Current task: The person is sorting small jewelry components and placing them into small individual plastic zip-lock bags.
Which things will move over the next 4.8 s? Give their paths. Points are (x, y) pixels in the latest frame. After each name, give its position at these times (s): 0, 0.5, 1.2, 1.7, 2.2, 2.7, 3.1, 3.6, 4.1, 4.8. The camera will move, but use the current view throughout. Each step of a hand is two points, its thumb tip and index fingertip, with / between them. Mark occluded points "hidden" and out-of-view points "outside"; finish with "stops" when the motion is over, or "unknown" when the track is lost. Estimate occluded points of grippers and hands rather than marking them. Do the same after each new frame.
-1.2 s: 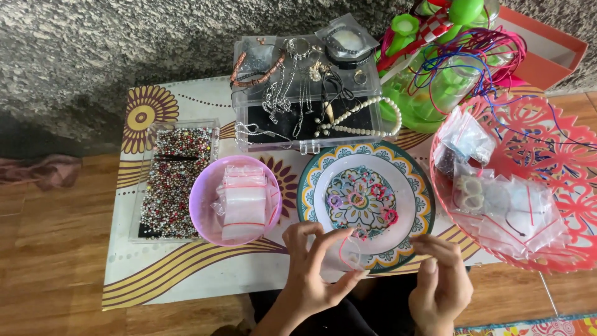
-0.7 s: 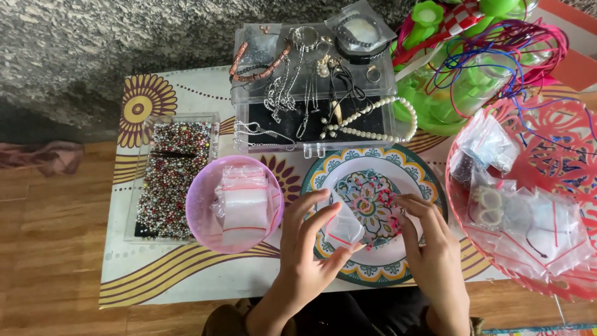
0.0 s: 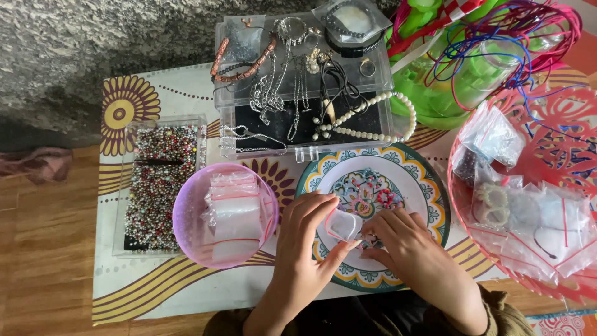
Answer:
small clear zip-lock bag with red seal: (342, 226) (340, 232) (348, 241) (350, 241) (349, 242) (346, 239) (352, 249) (349, 264) (349, 260) (349, 222)
left hand: (354, 241)/(336, 201) (352, 245)/(335, 207) (359, 261)/(343, 215) (359, 259)/(344, 217) (356, 256)/(343, 217) (359, 258)/(338, 213) (351, 279)/(361, 228) (340, 280)/(365, 243) (334, 273)/(367, 243) (336, 254)/(336, 213)
right hand: (363, 256)/(368, 231) (364, 247)/(364, 238) (360, 248)/(357, 244) (389, 219)/(389, 203) (367, 230)/(373, 222) (390, 231)/(394, 217) (401, 232)/(403, 227) (364, 249)/(361, 251) (363, 267)/(359, 242) (362, 240)/(364, 236)

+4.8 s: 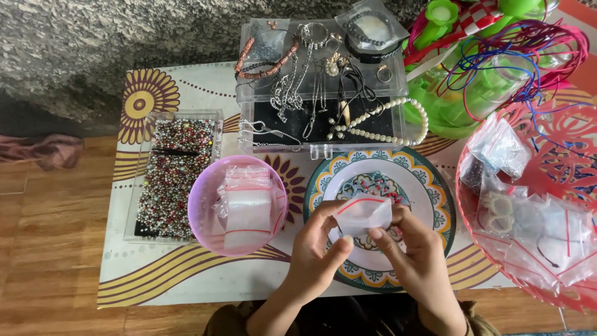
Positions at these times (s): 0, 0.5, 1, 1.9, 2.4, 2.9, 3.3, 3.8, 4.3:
small clear zip-lock bag with red seal: (363, 216) (363, 198) (360, 216) (336, 209) (357, 220) (370, 234) (372, 230) (376, 236) (369, 239)
left hand: (351, 242)/(351, 206) (352, 230)/(351, 222) (360, 232)/(353, 215) (335, 224)/(330, 215) (348, 226)/(340, 223) (365, 236)/(359, 230) (360, 233)/(353, 228) (364, 237)/(357, 232) (372, 242)/(365, 239)
right hand: (373, 235)/(375, 231) (379, 225)/(376, 221) (367, 235)/(373, 210) (362, 235)/(357, 229) (364, 243)/(366, 229) (386, 242)/(390, 236) (390, 236)/(393, 234) (383, 240)/(384, 237) (375, 245)/(377, 240)

